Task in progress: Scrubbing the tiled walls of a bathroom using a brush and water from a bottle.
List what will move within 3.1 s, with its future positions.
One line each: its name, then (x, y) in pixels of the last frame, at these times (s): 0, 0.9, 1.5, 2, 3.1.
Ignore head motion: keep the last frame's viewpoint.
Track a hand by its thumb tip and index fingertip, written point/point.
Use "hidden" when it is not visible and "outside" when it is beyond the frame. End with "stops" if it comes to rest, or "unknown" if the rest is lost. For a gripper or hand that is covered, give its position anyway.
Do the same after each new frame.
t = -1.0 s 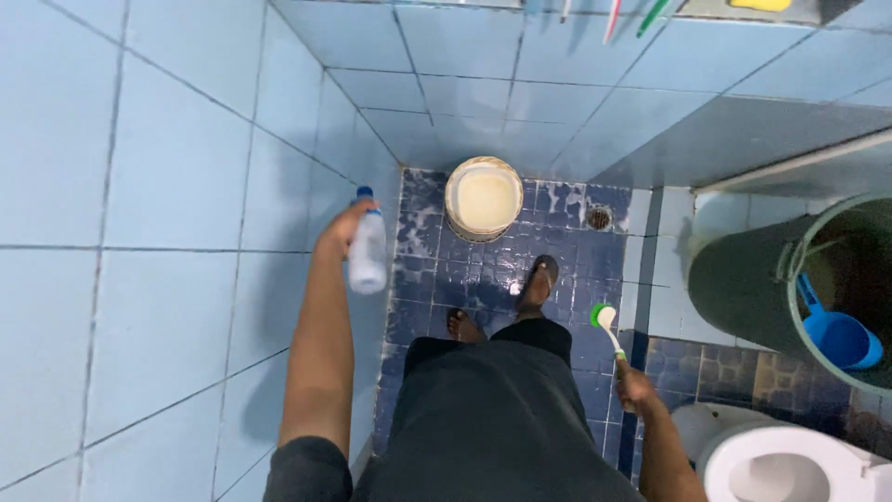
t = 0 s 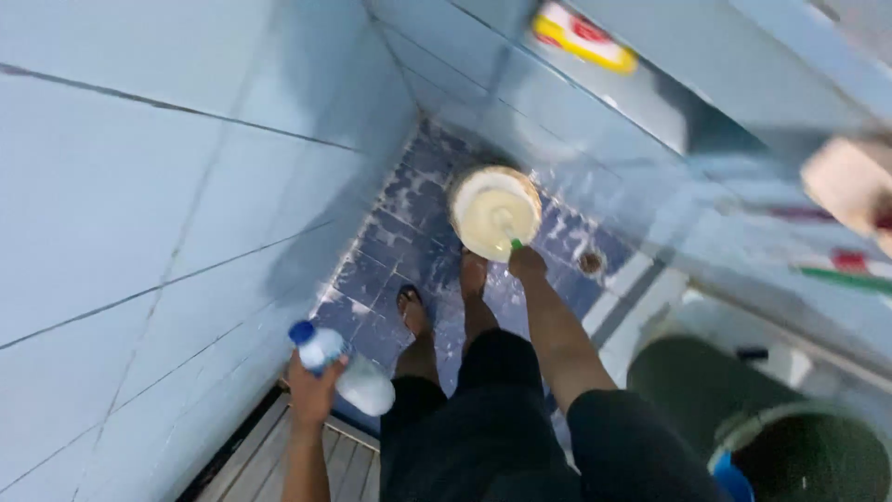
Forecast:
clear plastic bottle with blue cap: (343, 371) (281, 387) (257, 392) (328, 360) (486, 237)
green and white scrub brush: (511, 237) (451, 122) (605, 223) (650, 292) (501, 249)
left hand: (342, 355)/(327, 343) (295, 385)/(277, 374) (283, 393)/(264, 365) (347, 372)/(331, 335) (496, 253)/(489, 218)
right hand: (516, 259)/(509, 239) (463, 166)/(482, 166) (587, 258)/(603, 266) (631, 313)/(639, 322) (557, 430)/(555, 427)

